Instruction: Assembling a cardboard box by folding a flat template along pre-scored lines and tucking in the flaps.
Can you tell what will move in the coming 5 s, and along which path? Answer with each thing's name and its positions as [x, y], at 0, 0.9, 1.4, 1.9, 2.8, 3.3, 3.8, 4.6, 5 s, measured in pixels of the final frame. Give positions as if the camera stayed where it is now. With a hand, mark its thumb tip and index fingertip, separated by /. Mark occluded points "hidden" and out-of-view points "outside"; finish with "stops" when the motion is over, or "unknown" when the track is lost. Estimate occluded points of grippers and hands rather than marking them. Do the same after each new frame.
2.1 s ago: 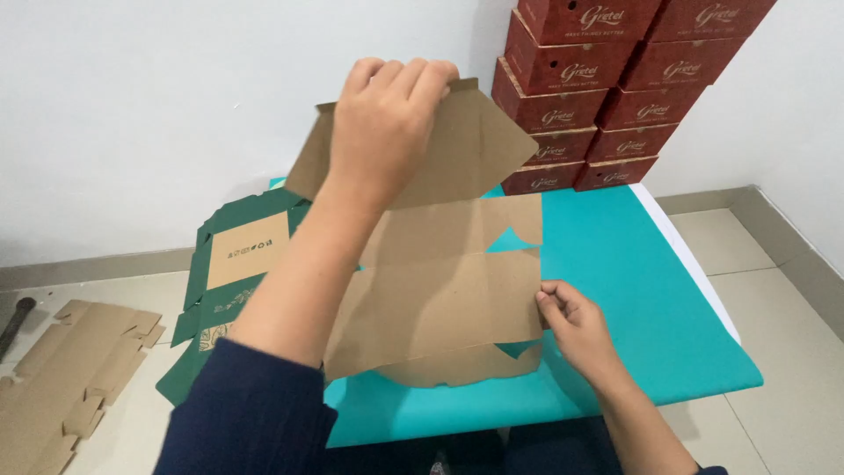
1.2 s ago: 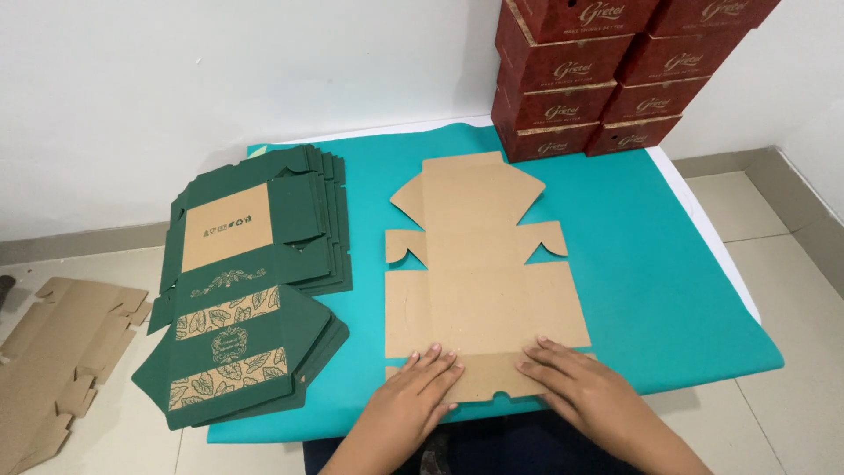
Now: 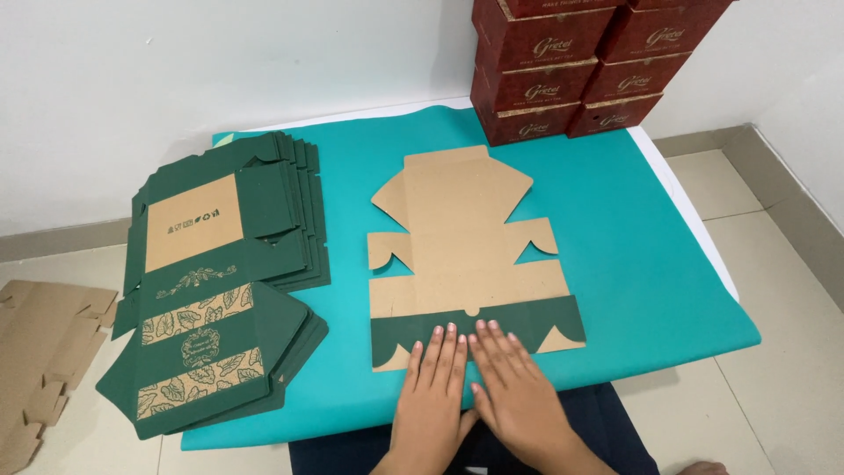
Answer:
green and brown cardboard box template: [462, 261] [459, 287] [453, 286] [451, 265] [460, 266] [459, 265] [459, 266] [460, 265] [462, 278]
left hand: [483, 398]/[466, 335] [431, 414]/[431, 367] [381, 339]/[361, 299] [488, 382]/[453, 321] [506, 397]/[449, 316] [509, 406]/[450, 316] [505, 405]/[451, 315] [406, 363]/[368, 314] [386, 341]/[371, 325]
right hand: [471, 384]/[468, 336] [519, 394]/[504, 351] [534, 297]/[510, 277] [483, 248]/[485, 231] [531, 324]/[529, 306] [531, 325]/[527, 308] [531, 323]/[527, 308] [563, 296]/[576, 264] [562, 306]/[569, 294]

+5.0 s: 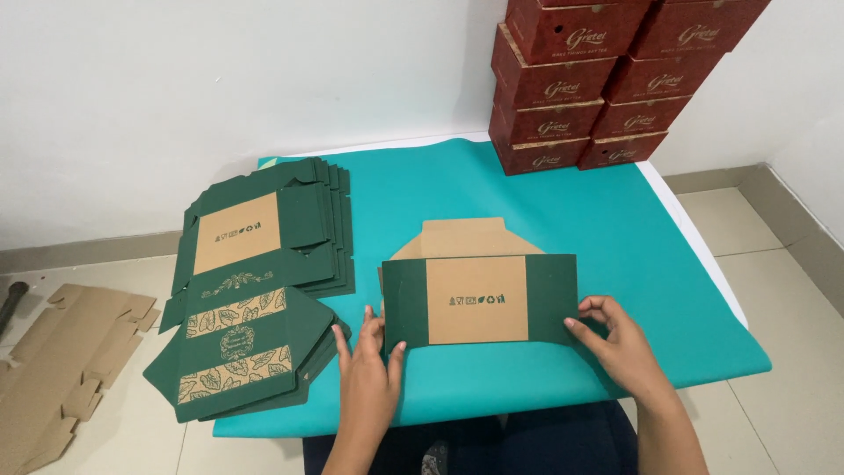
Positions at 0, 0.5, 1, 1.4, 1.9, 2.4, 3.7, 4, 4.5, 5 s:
green and brown cardboard box template: [476, 290] [487, 304] [482, 269] [482, 258] [486, 278] [490, 283] stops
left hand: [404, 344]/[391, 328] [377, 356]/[367, 324] [486, 373]/[464, 324] [492, 345]/[461, 291] [510, 402]/[474, 329] [512, 416]/[474, 334] [513, 426]/[477, 339] [513, 423]/[480, 338] [512, 423]/[478, 337] [511, 416]/[479, 340]
right hand: [571, 321]/[577, 311] [592, 350]/[593, 340] [561, 265]/[551, 255] [584, 233]/[596, 208] [503, 356]/[498, 322] [517, 354]/[516, 339] [553, 347]/[553, 331] [555, 346]/[554, 330] [560, 339]/[560, 324] [560, 254]/[577, 266]

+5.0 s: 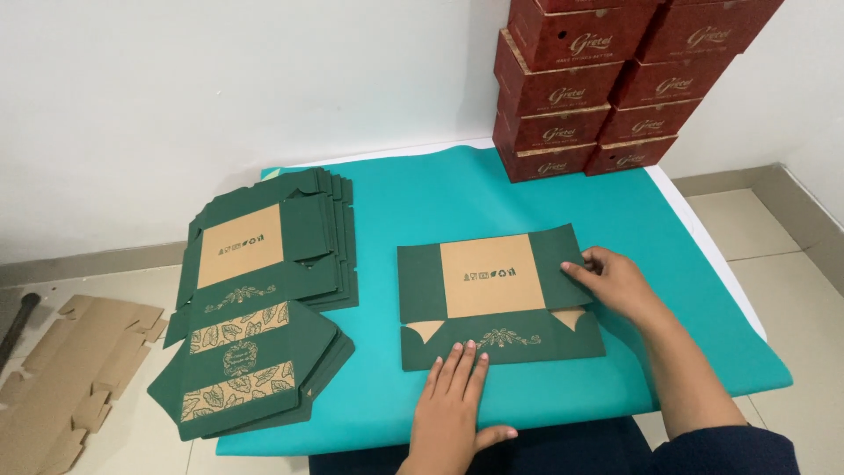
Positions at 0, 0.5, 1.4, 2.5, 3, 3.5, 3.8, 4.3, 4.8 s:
green and brown cardboard box template: [496, 294] [568, 226] [522, 301] [514, 304] [511, 305] [513, 303] [511, 292] stops
left hand: [518, 434]/[485, 354] [434, 402]/[413, 346] [404, 382]/[409, 377] [433, 412]/[416, 356] [474, 428]/[413, 356] [479, 434]/[424, 355] [487, 451]/[422, 359] [471, 435]/[444, 354] [486, 443]/[437, 356]
right hand: [566, 265]/[584, 277] [673, 228]/[675, 202] [492, 418]/[495, 375] [420, 399]/[410, 367] [464, 440]/[445, 375] [499, 417]/[483, 354] [499, 339]/[499, 315] [436, 413]/[449, 351] [515, 362]/[511, 345]

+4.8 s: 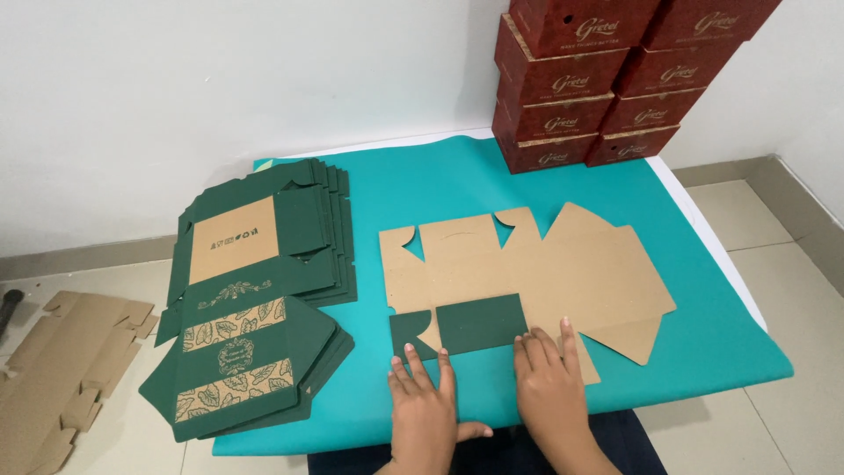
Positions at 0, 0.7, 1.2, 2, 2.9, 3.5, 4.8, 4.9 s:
left hand: [490, 438]/[440, 352] [477, 412]/[440, 351] [537, 457]/[511, 353] [551, 436]/[521, 352] [553, 443]/[517, 352] [600, 449]/[568, 350] [596, 458]/[586, 356] [592, 460]/[590, 358]
right hand: [522, 358]/[518, 341] [536, 370]/[528, 339] [555, 417]/[540, 362] [560, 372]/[547, 348] [631, 371]/[638, 340] [613, 320]/[609, 300] [659, 310]/[641, 287] [650, 314]/[631, 292]

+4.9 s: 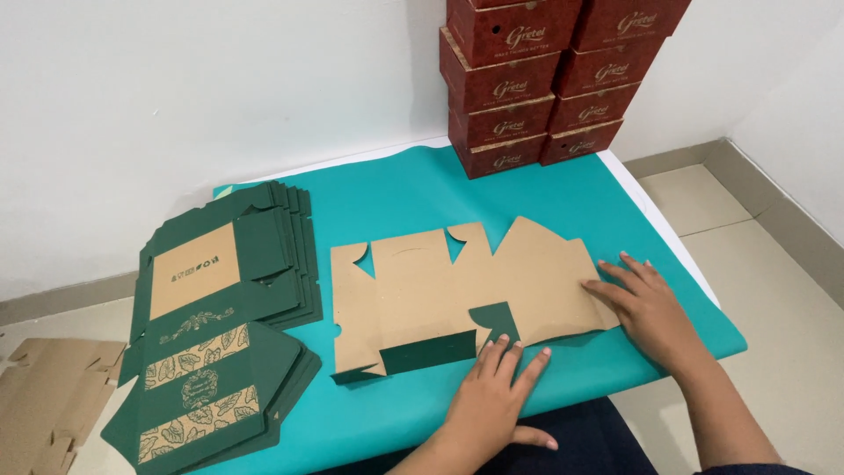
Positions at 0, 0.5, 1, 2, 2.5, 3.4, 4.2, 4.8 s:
green and brown cardboard box template: [470, 294] [457, 289] [437, 289] [433, 284] [436, 292] [524, 312] [515, 310] [515, 306]
left hand: [556, 452]/[547, 350] [475, 382]/[441, 314] [417, 429]/[418, 398] [457, 460]/[412, 403] [503, 466]/[479, 396] [396, 384]/[383, 347] [401, 368]/[398, 363] [432, 404]/[399, 361]
right hand: [605, 302]/[586, 282] [531, 398]/[522, 390] [438, 417]/[435, 410] [492, 407]/[477, 387] [502, 415]/[489, 406] [447, 407]/[451, 363] [431, 358]/[428, 343] [453, 385]/[445, 355]

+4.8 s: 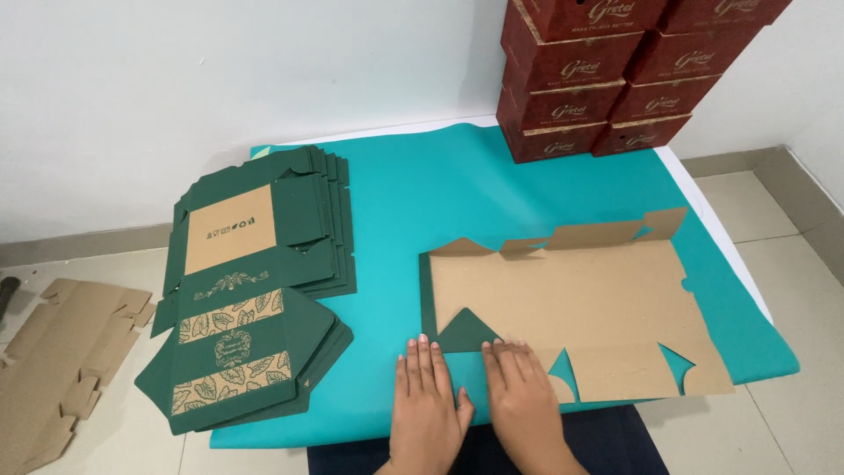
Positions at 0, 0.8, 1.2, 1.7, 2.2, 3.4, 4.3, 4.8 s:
green and brown cardboard box template: [564, 303] [570, 302] [571, 296] [569, 295] [566, 295] [503, 304] [503, 299] [496, 301]
left hand: [464, 391]/[435, 344] [541, 425]/[515, 356] [558, 421]/[521, 344] [547, 429]/[514, 346] [545, 431]/[511, 349] [542, 439]/[507, 354] [609, 439]/[592, 347] [629, 433]/[598, 339]
right hand: [491, 376]/[486, 345] [551, 394]/[549, 362] [546, 329]/[563, 289] [547, 375]/[542, 346] [577, 409]/[581, 353] [535, 366]/[533, 350] [689, 374]/[668, 346] [628, 332]/[646, 304]

